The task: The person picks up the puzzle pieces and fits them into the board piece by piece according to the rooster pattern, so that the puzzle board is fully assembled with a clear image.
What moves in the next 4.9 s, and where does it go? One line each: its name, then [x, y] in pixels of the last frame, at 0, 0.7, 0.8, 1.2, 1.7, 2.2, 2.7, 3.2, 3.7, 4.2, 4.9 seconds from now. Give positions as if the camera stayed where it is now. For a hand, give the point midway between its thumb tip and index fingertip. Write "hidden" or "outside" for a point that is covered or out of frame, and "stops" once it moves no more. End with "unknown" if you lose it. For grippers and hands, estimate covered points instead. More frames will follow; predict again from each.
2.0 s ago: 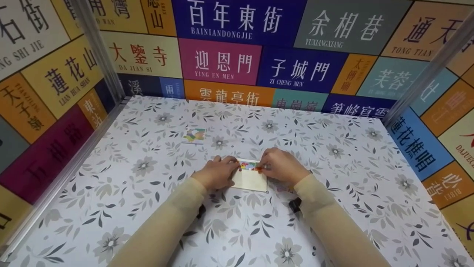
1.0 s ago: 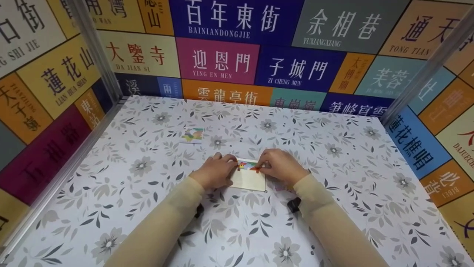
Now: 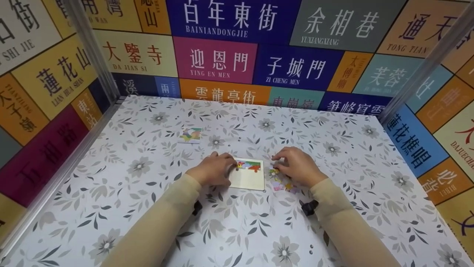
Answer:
green and purple edge puzzle piece: [275, 173] [275, 173] [274, 173] [273, 174] [272, 172] [268, 172] [259, 173] [251, 174] [243, 175] [238, 173] [236, 172]
right hand: [278, 160] [279, 168] [280, 168] [280, 169] [279, 168] [274, 168] [266, 169] [259, 173] [251, 173] [246, 172] [243, 171]

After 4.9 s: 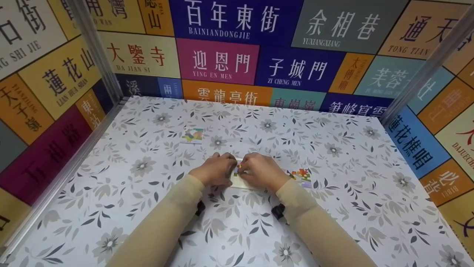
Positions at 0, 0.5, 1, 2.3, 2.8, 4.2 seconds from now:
right hand: [245, 172] [248, 169] [267, 167] [297, 172] stops

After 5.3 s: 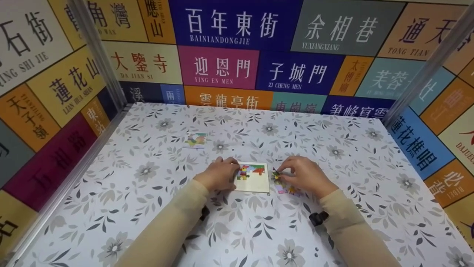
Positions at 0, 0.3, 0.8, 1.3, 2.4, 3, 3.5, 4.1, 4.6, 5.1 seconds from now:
dark green center puzzle piece: [276, 176] [271, 176] [264, 175] [257, 175] [252, 177] stops
right hand: [283, 172] [278, 172] [271, 172] [264, 172] [258, 174] [258, 174] [258, 175] [274, 174] [289, 174] [300, 172]

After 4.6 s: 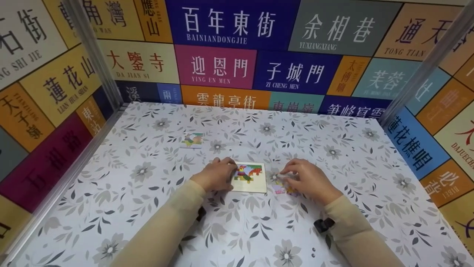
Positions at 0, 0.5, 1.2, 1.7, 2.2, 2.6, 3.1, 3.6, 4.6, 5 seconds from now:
orange and green edge puzzle piece: hidden [303, 174] [303, 177] [303, 177] [303, 176] [304, 176] [299, 175] [287, 176] [269, 177] [262, 176]
right hand: [286, 174] [297, 172] [310, 175] [311, 175] [311, 175] [312, 175] [307, 174] [297, 175] [277, 175] [272, 175]

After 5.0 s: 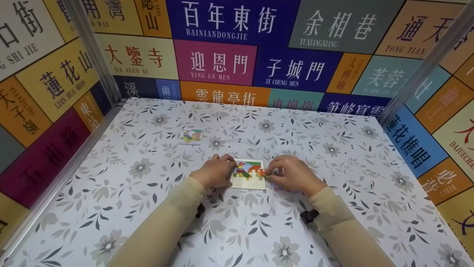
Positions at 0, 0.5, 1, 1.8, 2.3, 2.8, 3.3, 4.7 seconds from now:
pink and lilac corner puzzle piece: hidden hidden hidden hidden hidden hidden [278, 187] [264, 183]
right hand: [271, 172] [266, 172] [265, 173] [262, 173] [263, 174] [273, 174] [281, 181] [269, 181]

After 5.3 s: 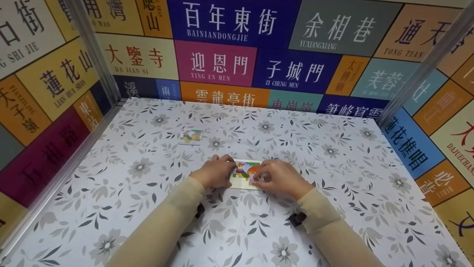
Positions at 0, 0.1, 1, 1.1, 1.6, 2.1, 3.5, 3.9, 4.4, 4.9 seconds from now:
pink and lilac corner puzzle piece: [253, 181] [252, 180] [238, 182] stops
right hand: [259, 178] [257, 177] [245, 180] [245, 180] [243, 180] [243, 180] [267, 177] [278, 179] [284, 180] [284, 180]

